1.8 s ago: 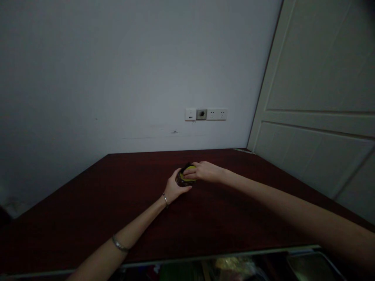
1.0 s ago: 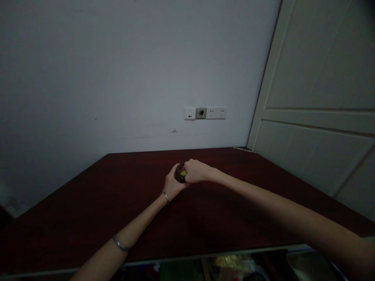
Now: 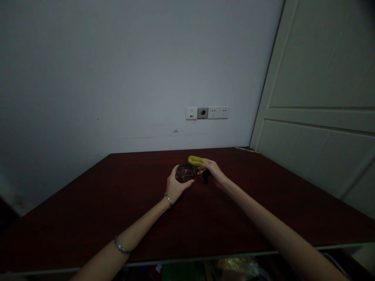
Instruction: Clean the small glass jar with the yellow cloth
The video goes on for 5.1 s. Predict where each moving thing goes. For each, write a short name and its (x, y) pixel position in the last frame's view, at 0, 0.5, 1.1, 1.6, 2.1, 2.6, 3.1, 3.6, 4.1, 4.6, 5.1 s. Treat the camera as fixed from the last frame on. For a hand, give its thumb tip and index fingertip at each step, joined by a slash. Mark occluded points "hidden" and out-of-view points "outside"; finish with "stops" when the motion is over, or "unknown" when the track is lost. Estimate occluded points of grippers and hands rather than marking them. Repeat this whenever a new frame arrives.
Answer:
small glass jar: (185, 173) (186, 173) (192, 177) (193, 178) (186, 178) (183, 177) (186, 177) (185, 177) (187, 179) (185, 189) (185, 180)
yellow cloth: (197, 162) (196, 165) (196, 164) (195, 165) (191, 171) (189, 175) (190, 178) (193, 175) (194, 175) (191, 184) (190, 178)
left hand: (192, 181)/(181, 165) (194, 181)/(182, 165) (198, 188)/(188, 168) (198, 191)/(188, 169) (193, 185)/(183, 168) (190, 187)/(182, 166) (189, 190)/(185, 167) (190, 187)/(183, 166) (192, 192)/(189, 169) (183, 204)/(194, 179) (187, 195)/(188, 172)
right hand: (200, 166)/(196, 160) (194, 171)/(193, 162) (198, 169)/(192, 161) (196, 165)/(191, 164) (196, 182)/(186, 174) (199, 186)/(183, 175) (193, 185)/(191, 188) (203, 177)/(191, 175) (209, 183)/(188, 179) (198, 188)/(187, 196) (198, 190)/(187, 182)

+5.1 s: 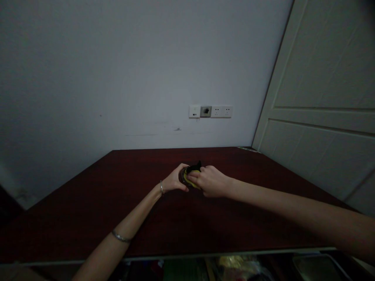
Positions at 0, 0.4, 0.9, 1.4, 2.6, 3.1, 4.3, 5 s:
small glass jar: (187, 177) (187, 175) (190, 185) (190, 189) (191, 182) (190, 177) (190, 182) (190, 183)
yellow cloth: (193, 176) (191, 176) (200, 164) (195, 183) (199, 174) (201, 167) (200, 174) (200, 179)
left hand: (189, 192)/(190, 169) (191, 191)/(190, 167) (189, 199)/(196, 176) (184, 201)/(197, 183) (194, 196)/(194, 173) (194, 188)/(190, 168) (193, 197)/(191, 178) (193, 197)/(191, 178)
right hand: (200, 187)/(189, 179) (196, 183)/(195, 185) (212, 174)/(195, 166) (205, 189)/(189, 193) (209, 178)/(203, 177) (203, 174)/(196, 161) (202, 181)/(194, 169) (198, 180)/(197, 175)

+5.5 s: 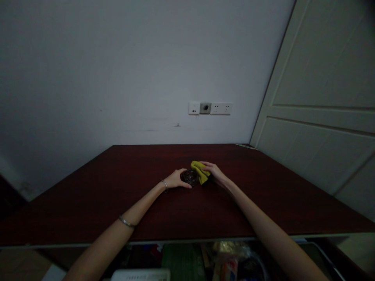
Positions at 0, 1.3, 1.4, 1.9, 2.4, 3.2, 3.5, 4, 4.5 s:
yellow cloth: (200, 171) (194, 169) (193, 171) (194, 169) (194, 169) (192, 168) (190, 168) (190, 167) (197, 167)
left hand: (190, 189)/(190, 171) (192, 188)/(192, 174) (192, 188)/(192, 175) (192, 188)/(192, 175) (192, 187)/(189, 176) (193, 186)/(190, 179) stops
right hand: (203, 169)/(198, 163) (193, 173)/(187, 166) (190, 177)/(185, 168) (189, 174)/(187, 169) (190, 171)/(188, 167) (188, 170)/(187, 168) (188, 170)/(188, 167) (187, 170)/(188, 168) (193, 170)/(194, 168)

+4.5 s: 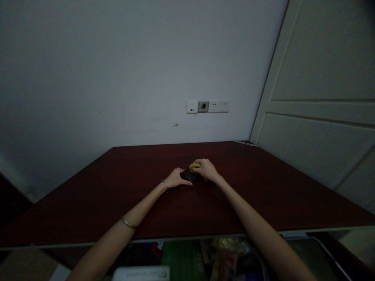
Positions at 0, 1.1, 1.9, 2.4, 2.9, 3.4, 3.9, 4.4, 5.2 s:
yellow cloth: (195, 165) (193, 165) (195, 165) (206, 172) (206, 171) (196, 166) (201, 173) (202, 172) (197, 178)
right hand: (192, 169)/(192, 167) (189, 167)/(189, 165) (192, 168)/(191, 166) (200, 173)/(199, 170) (199, 171)/(198, 169) (193, 169)/(190, 166) (200, 176)/(195, 171) (202, 174)/(196, 169) (202, 180)/(192, 173)

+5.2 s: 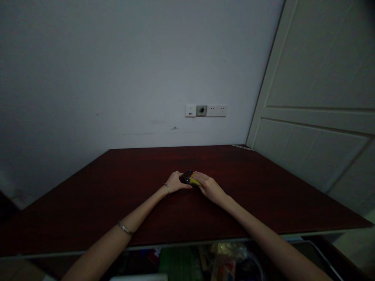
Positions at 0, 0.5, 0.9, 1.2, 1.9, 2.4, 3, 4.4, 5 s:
yellow cloth: (195, 182) (198, 176) (193, 183) (203, 173) (205, 175) (205, 173) (203, 173) (196, 176) (194, 172)
left hand: (192, 188)/(188, 181) (193, 188)/(188, 180) (192, 188)/(188, 181) (192, 189)/(186, 174) (189, 187)/(182, 165) (191, 185)/(182, 168) (189, 184)/(181, 165) (191, 186)/(188, 174) (191, 186)/(188, 174)
right hand: (200, 184)/(190, 177) (201, 179)/(193, 173) (198, 186)/(188, 178) (202, 175)/(197, 169) (203, 172)/(199, 168) (203, 171)/(199, 167) (201, 175)/(197, 170) (198, 179)/(190, 174) (197, 175)/(188, 172)

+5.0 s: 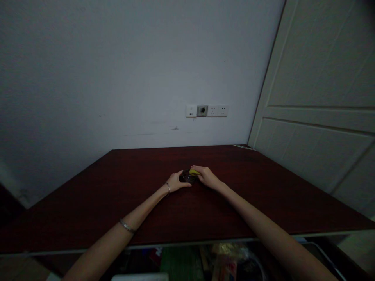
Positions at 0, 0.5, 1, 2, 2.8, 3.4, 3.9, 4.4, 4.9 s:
yellow cloth: (195, 172) (192, 170) (192, 177) (188, 181) (194, 181) (203, 172) (196, 167) (178, 156) (190, 167)
left hand: (191, 186)/(189, 174) (191, 185)/(188, 173) (191, 186)/(188, 173) (190, 185)/(187, 174) (191, 185)/(188, 174) (190, 183)/(179, 162) (197, 163)/(196, 157) (180, 152)/(178, 149) (185, 170)/(192, 165)
right hand: (198, 175)/(189, 172) (194, 171)/(186, 170) (196, 180)/(189, 173) (195, 184)/(186, 176) (198, 182)/(189, 177) (205, 164)/(203, 162) (200, 160)/(199, 158) (191, 177)/(194, 160) (187, 185)/(190, 164)

